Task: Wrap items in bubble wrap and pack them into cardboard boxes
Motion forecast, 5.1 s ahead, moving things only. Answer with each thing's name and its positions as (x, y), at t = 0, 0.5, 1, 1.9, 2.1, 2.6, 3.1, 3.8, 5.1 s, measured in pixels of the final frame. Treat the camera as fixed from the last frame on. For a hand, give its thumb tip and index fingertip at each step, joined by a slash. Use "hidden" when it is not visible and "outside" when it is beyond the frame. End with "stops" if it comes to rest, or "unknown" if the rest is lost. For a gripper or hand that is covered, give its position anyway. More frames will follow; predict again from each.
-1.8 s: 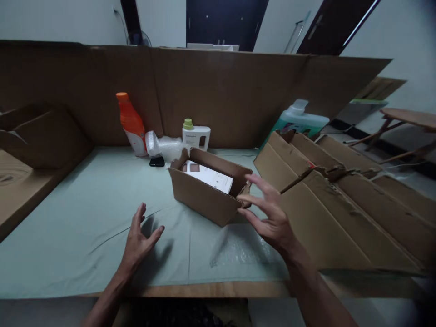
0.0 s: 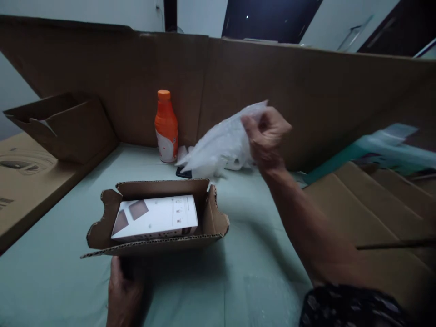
cardboard box with white carton: (157, 223) (146, 217) (197, 210) (220, 192) stops
small bubble wrap sheet: (276, 302) (276, 302) (276, 302) (276, 302) (276, 302) (281, 312) (312, 323) (215, 307) hidden
large bubble wrap sheet: (221, 145) (278, 223) (287, 228) (258, 311) (241, 311) (223, 311) (201, 320) outside (209, 311)
right hand: (245, 114)/(244, 118) (300, 241)/(298, 230) (220, 248)/(226, 216) outside outside (287, 301)/(280, 278) (329, 320)/(331, 310) (220, 277)/(225, 250) (228, 273)/(227, 252)

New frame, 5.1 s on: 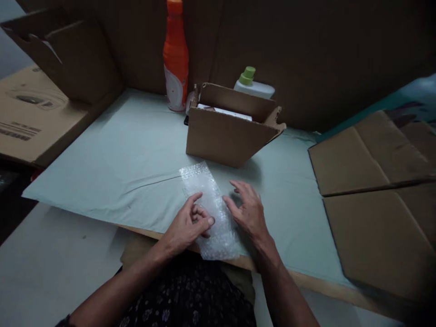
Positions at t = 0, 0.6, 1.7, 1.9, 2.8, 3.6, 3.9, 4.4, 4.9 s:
large bubble wrap sheet: (210, 211) (205, 204) (208, 202) (211, 206) (210, 221) (304, 170) (280, 104) (273, 120) (264, 124)
left hand: (215, 218)/(201, 193) (213, 204)/(206, 192) (197, 229)/(199, 207) (196, 230)/(207, 218) (214, 226)/(212, 214) (209, 171)/(212, 141) (210, 118)/(214, 110) (206, 122)/(211, 121) (207, 121)/(211, 120)
right hand: (228, 196)/(229, 183) (234, 243)/(218, 229) (212, 232)/(200, 223) (214, 228)/(206, 215) (218, 225)/(218, 209) (304, 175)/(302, 151) (291, 94)/(291, 100) (269, 121)/(276, 122) (267, 127)/(271, 132)

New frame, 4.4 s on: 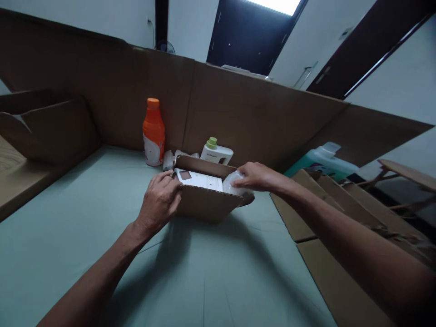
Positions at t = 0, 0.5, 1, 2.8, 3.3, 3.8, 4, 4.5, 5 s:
cardboard box with white carton: (206, 189) (204, 188) (208, 188) (78, 201) outside (12, 170) stops
cardboard box with red packet: (334, 277) (334, 277) (334, 277) (334, 277) (334, 277) (334, 277) (334, 277) (334, 277) outside
left hand: (177, 188)/(183, 187) (178, 188)/(183, 186) (178, 195)/(179, 172) (53, 261)/outside outside unknown
right hand: (230, 182)/(235, 182) (230, 187)/(234, 190) (247, 181)/(243, 183) (116, 207)/(115, 186) (36, 196)/(36, 172) (148, 223)/(143, 214) (172, 252)/(166, 239) (300, 281)/(291, 268) outside

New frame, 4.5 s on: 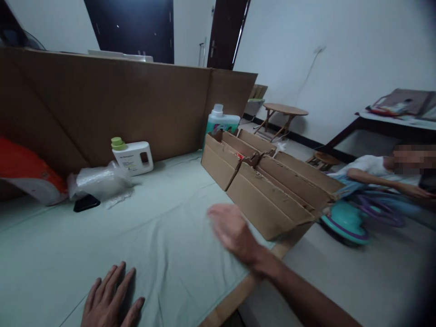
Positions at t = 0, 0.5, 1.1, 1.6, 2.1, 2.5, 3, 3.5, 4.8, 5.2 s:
cardboard box with red packet: (269, 200) (256, 219) (204, 258) (191, 220) (181, 190) (174, 171) (165, 175) (153, 179) stops
bubble wrap strip: (102, 183) (102, 183) (102, 183) (102, 183) (102, 183) (103, 179) (77, 227) (138, 301) (132, 273) (136, 281)
left hand: (132, 298)/(134, 269) (131, 305)/(126, 276) outside/(111, 314) unknown
right hand: (214, 224)/(207, 217) (268, 222)/(265, 225) (250, 231)/(240, 226) unknown

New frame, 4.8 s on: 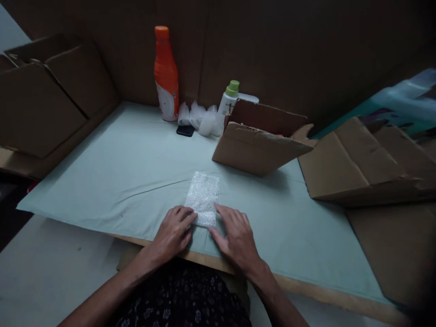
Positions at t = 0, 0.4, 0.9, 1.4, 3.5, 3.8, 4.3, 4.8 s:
cardboard box with red packet: (262, 141) (262, 141) (262, 141) (262, 141) (262, 141) (227, 163) (216, 169) (111, 129)
bubble wrap strip: (203, 198) (204, 205) (203, 215) (206, 211) (196, 162) (196, 162) (196, 162) hidden
left hand: (188, 226)/(200, 215) (192, 214)/(198, 207) (190, 223)/(198, 215) (197, 212)/(195, 201) (186, 197)/(174, 169) (198, 192)/(187, 164) (182, 207)/(170, 183) unknown
right hand: (209, 222)/(209, 202) (211, 222)/(208, 214) (209, 225)/(202, 217) (208, 212)/(205, 207) (303, 195)/(307, 182) (245, 186)/(250, 180) (234, 192)/(238, 183) (144, 135)/(147, 120)

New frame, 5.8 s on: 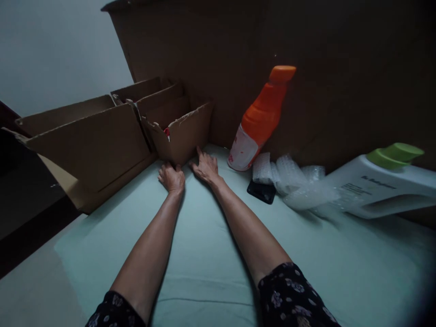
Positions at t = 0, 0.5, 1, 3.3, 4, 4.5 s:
cardboard box with red packet: (178, 130) (170, 125) stops
curled bubble wrap strip: (310, 195) (310, 195) (310, 195) outside outside outside
right hand: (191, 162)/(197, 147) (192, 188)/(197, 178) outside unknown

